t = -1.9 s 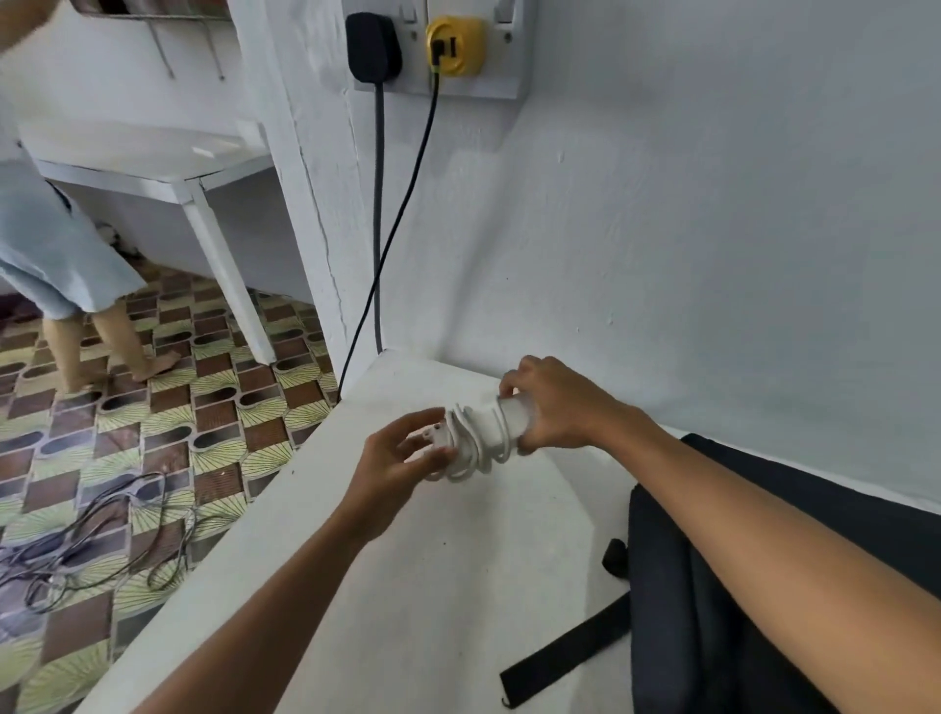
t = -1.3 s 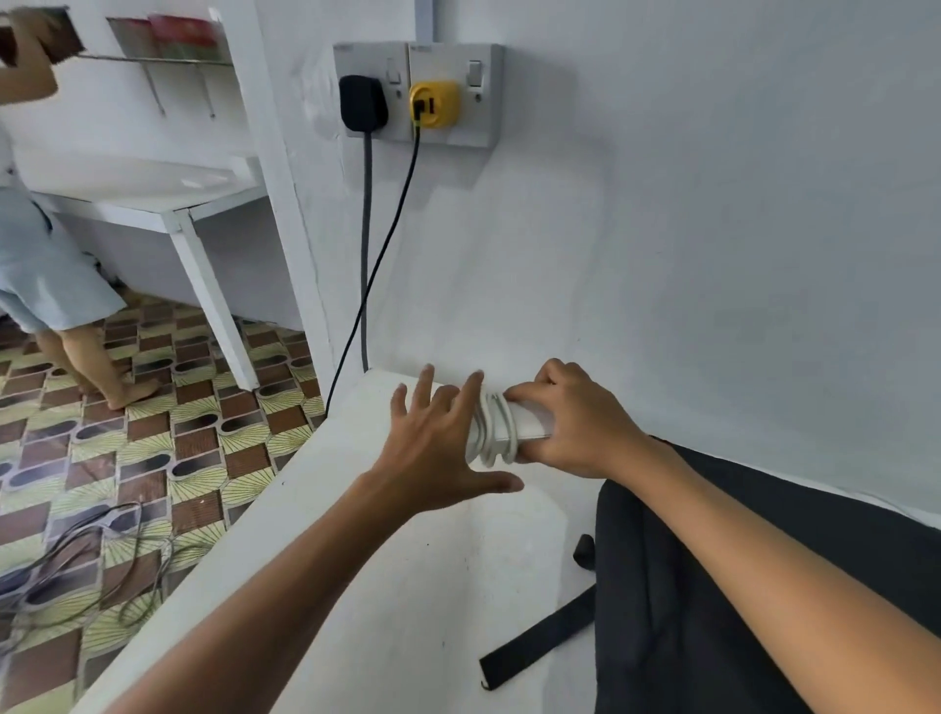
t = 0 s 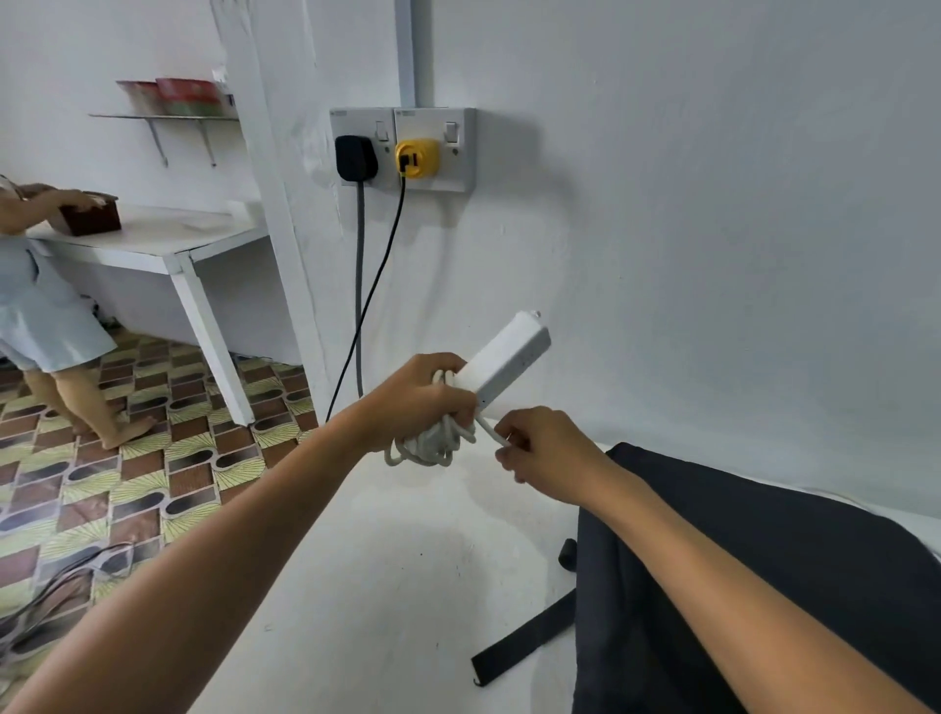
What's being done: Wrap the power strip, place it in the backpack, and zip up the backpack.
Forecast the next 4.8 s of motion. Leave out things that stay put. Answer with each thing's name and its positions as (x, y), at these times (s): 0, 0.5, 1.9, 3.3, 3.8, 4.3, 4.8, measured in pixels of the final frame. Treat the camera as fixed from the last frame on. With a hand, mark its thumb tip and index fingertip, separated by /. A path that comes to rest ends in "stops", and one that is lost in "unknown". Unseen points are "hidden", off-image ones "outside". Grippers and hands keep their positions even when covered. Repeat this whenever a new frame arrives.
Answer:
white power strip with cord: (473, 383) (476, 356) outside outside outside outside outside
left hand: (471, 417)/(470, 402) (487, 383)/(479, 340) outside unknown
right hand: (499, 448)/(498, 451) (536, 440)/(544, 448) outside outside outside outside outside

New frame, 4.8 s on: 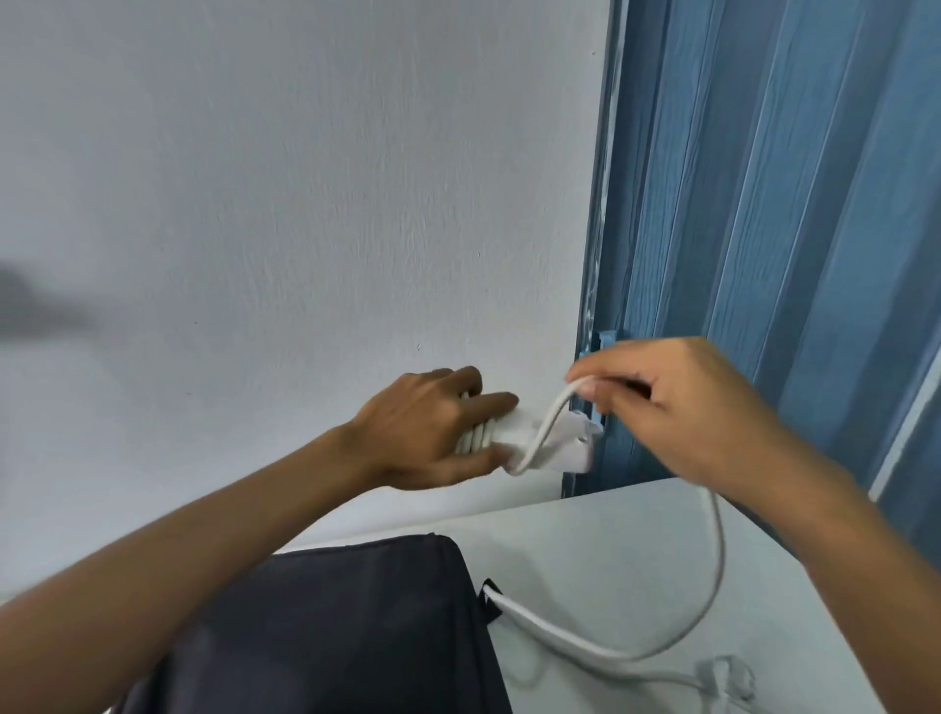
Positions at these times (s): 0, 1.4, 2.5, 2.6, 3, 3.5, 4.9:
white power strip with cord: (488, 436) (477, 478) (477, 494) (489, 504) (526, 445) (462, 407) (439, 470)
left hand: (509, 447)/(512, 397) (499, 488)/(531, 384) (499, 510)/(515, 447) (513, 514)/(539, 439) (514, 404)/(549, 403) (482, 397)/(480, 365) (471, 480)/(473, 412)
right hand: (577, 383)/(556, 381) (535, 418)/(536, 407) (525, 463)/(513, 460) (544, 436)/(538, 424) (556, 414)/(538, 434) (566, 511)/(545, 515) (543, 507)/(545, 530)

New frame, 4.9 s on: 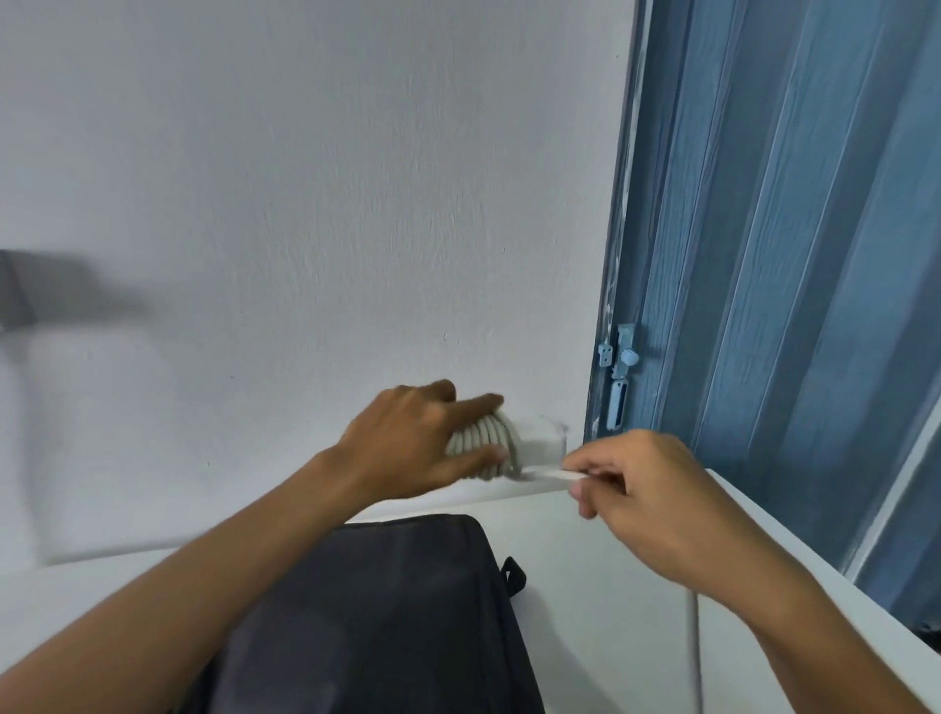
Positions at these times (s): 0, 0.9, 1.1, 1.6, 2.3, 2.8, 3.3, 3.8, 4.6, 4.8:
white power strip with cord: (473, 442) (475, 415) (462, 420) (460, 447) (482, 567) (493, 599) (412, 614) outside outside outside
left hand: (503, 451)/(502, 393) (484, 396)/(485, 381) (483, 414)/(473, 374) (487, 418)/(483, 406) (517, 554)/(527, 511) (489, 558)/(514, 546) (378, 558)/(420, 571) outside outside outside
right hand: (570, 475)/(571, 496) (545, 489)/(522, 464) (551, 513)/(538, 509) (653, 529)/(598, 489) (574, 457)/(551, 469) (538, 501)/(533, 490) (482, 622)/(472, 549) outside outside outside

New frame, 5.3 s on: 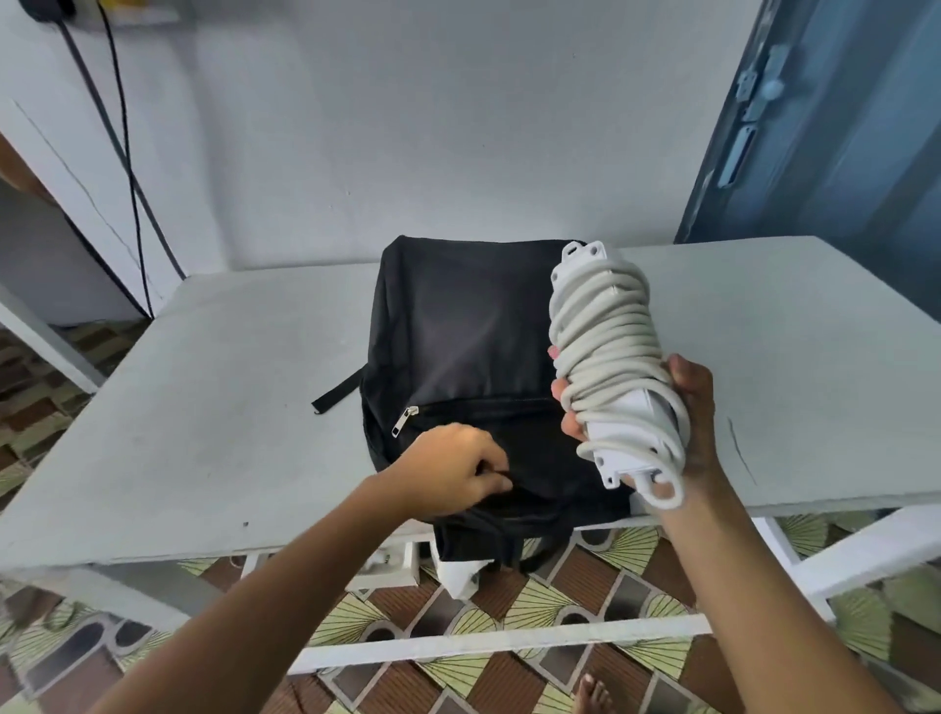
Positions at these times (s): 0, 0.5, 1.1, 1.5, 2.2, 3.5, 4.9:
white power strip with cord: (557, 388) (547, 397) (447, 325) (426, 324) (410, 353) hidden hidden
black backpack: (500, 383) (520, 363) (529, 344) (514, 352) (498, 371) (462, 361) (482, 359)
left hand: (510, 479)/(500, 481) (509, 161)/(513, 184) (529, 85)/(536, 109) (507, 113)/(510, 136) (498, 273)/(489, 292) (607, 370)/(631, 363) (494, 546)/(495, 553)

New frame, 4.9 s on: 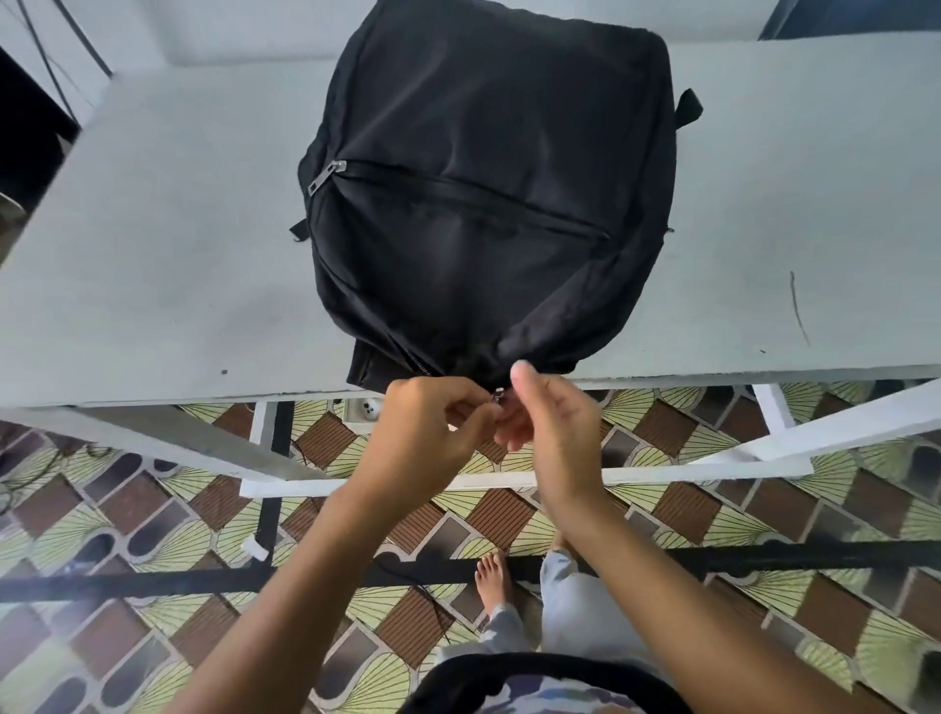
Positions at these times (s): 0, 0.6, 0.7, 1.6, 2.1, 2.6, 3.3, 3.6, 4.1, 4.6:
black backpack: (493, 191) (491, 193) (492, 196) (497, 196) (495, 203) (468, 147) (493, 146) (531, 150) (523, 171) (526, 55)
left hand: (499, 404)/(500, 412) (303, 269)/(302, 280) (289, 228)/(289, 239) (312, 154)/(320, 156) (415, 327)/(336, 159) (285, 89)/(230, 1) (439, 181)/(441, 73) (410, 141)/(408, 49) (389, 124)/(369, 145) outside
right hand: (509, 367)/(500, 410) (516, 385)/(514, 418) (518, 387)/(518, 422) (527, 381)/(546, 434) (547, 101)/(574, 48) (536, 225)/(552, 228) (646, 167)/(665, 175) (553, 227)/(571, 235) (661, 10)/(639, 86) outside

